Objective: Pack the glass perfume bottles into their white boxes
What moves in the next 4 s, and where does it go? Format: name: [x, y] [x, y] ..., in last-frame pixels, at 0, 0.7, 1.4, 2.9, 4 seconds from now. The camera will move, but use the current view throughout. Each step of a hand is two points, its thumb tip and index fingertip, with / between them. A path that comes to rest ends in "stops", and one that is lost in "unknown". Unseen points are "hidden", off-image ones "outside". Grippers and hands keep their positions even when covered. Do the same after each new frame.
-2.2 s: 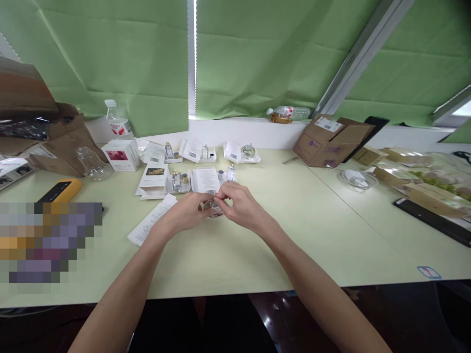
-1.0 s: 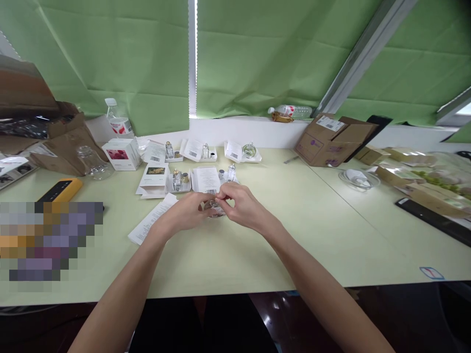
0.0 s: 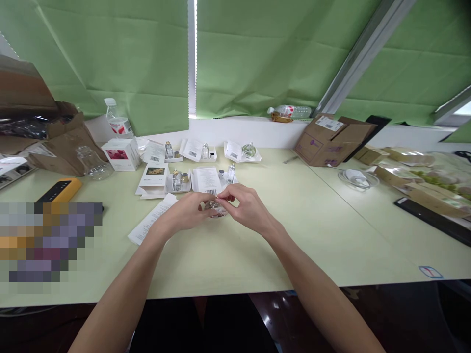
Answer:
gold perfume cap: hidden hidden [250, 195] [220, 195] [219, 198]
right hand: [221, 201]/[221, 203] [223, 197]/[219, 199] [248, 200]/[247, 198] [222, 198]/[217, 192] [221, 196]/[219, 202]

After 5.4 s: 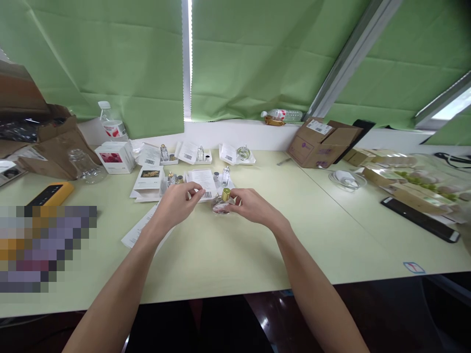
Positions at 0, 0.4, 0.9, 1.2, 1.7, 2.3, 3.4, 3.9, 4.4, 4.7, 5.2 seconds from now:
round glass perfume bottle: [223, 206] [229, 204] [234, 203] [238, 202] stops
gold perfume cap: [226, 194] [235, 193] [240, 191] [241, 189] [241, 189] [241, 189] [241, 189] [241, 189] hidden hidden hidden
white perfume box: [144, 226] [144, 226] [144, 226] [144, 226] [169, 216] [205, 205] [213, 199] [212, 199] [207, 201] stops
left hand: [206, 191]/[204, 194] [198, 185]/[195, 193] [185, 182]/[183, 188] [172, 199]/[164, 190] [176, 226]/[156, 201] [208, 219]/[177, 180] [199, 205]/[196, 201] [195, 195]/[195, 194] [193, 199]/[195, 187] [193, 203]/[194, 187] [193, 204]/[195, 188]
right hand: [224, 207]/[231, 207] [231, 205]/[241, 205] [235, 198]/[238, 188] [242, 179]/[242, 172] [246, 178]/[240, 175] [222, 207]/[217, 193] [215, 203]/[209, 203] [216, 201]/[207, 199] [219, 198]/[215, 183] [219, 200]/[215, 188] [236, 184]/[229, 177]

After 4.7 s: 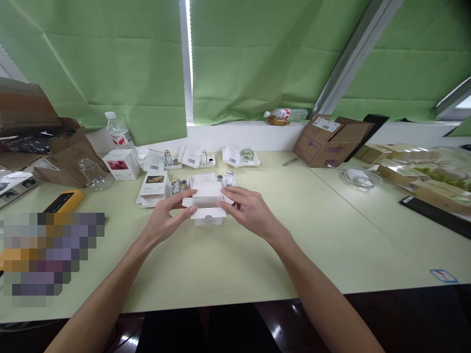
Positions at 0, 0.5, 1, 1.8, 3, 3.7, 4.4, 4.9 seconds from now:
round glass perfume bottle: [239, 208] [239, 208] [238, 206] [237, 190] [206, 209] [198, 216] [198, 219] [197, 221]
gold perfume cap: hidden hidden [243, 195] [249, 183] [231, 202] [224, 211] [218, 219] [215, 223]
white perfume box: [208, 208] [207, 208] [209, 208] [211, 206] [206, 214] [203, 221] [204, 224] [204, 225]
left hand: [196, 208]/[197, 192] [195, 209]/[198, 193] [201, 214]/[199, 193] [206, 222]/[208, 209] [207, 222]/[208, 212] [209, 223]/[214, 211] [210, 225]/[213, 214] [211, 225]/[212, 219]
right hand: [222, 205]/[218, 192] [238, 189]/[231, 181] [238, 207]/[240, 203] [236, 194]/[250, 199] [221, 216]/[216, 201] [215, 226]/[210, 207] [212, 228]/[204, 214] [212, 229]/[204, 216]

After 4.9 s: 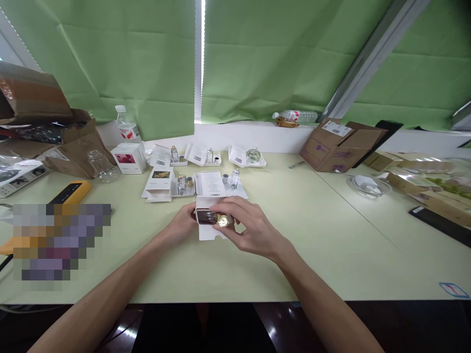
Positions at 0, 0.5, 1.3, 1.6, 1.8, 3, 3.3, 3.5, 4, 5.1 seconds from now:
gold perfume cap: [222, 221] [221, 223] [218, 223] [215, 224] [215, 222] [213, 211] stops
left hand: [217, 222]/[217, 217] [215, 224]/[217, 216] [216, 222]/[218, 216] [216, 223]/[219, 215] [214, 223]/[217, 216] [216, 223]/[220, 206] [218, 224]/[221, 207] [219, 226]/[223, 209] [217, 226]/[221, 212] [199, 200]/[208, 196]
right hand: [219, 226]/[212, 213] [219, 227]/[213, 221] [216, 230]/[213, 223] [221, 225]/[211, 224] [222, 224]/[210, 225] [231, 205]/[222, 209] [226, 208]/[226, 208] [229, 206]/[230, 208] [234, 204]/[225, 205] [232, 204]/[223, 206]

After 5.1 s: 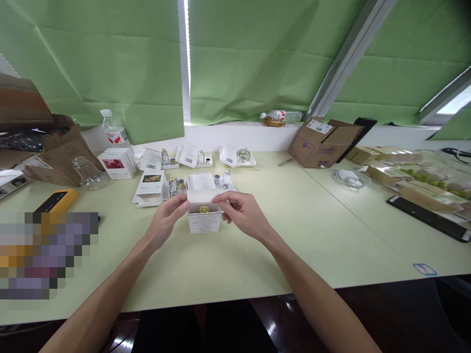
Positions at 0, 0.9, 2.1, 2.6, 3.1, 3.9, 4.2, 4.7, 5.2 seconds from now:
left hand: [189, 202]/[198, 197] [177, 200]/[191, 204] [190, 209]/[194, 204] [191, 208]/[194, 205] [192, 208]/[194, 204] [194, 206]/[190, 188] [194, 203]/[200, 199] [197, 204]/[203, 204] [196, 203]/[203, 204]
right hand: [222, 204]/[213, 206] [221, 204]/[214, 206] [222, 200]/[213, 197] [214, 206]/[213, 205] [215, 207]/[216, 206] [216, 205]/[218, 193] [215, 201]/[210, 196] [214, 202]/[208, 200] [213, 203]/[208, 202]

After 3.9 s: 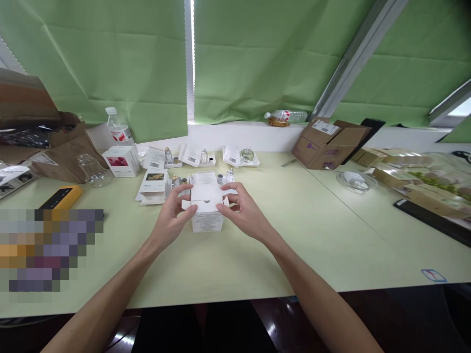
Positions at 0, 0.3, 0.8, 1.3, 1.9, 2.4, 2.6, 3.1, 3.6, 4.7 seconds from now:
left hand: [198, 205]/[194, 187] [198, 202]/[204, 199] [200, 203]/[206, 203] [200, 202]/[207, 204] [197, 204]/[201, 205] [196, 206]/[199, 200] [196, 206]/[199, 199] [196, 204]/[198, 199] [198, 203]/[201, 203] [204, 205]/[208, 201]
right hand: [220, 205]/[222, 192] [219, 201]/[214, 195] [218, 202]/[212, 199] [217, 202]/[211, 201] [216, 202]/[214, 205] [216, 202]/[212, 206] stops

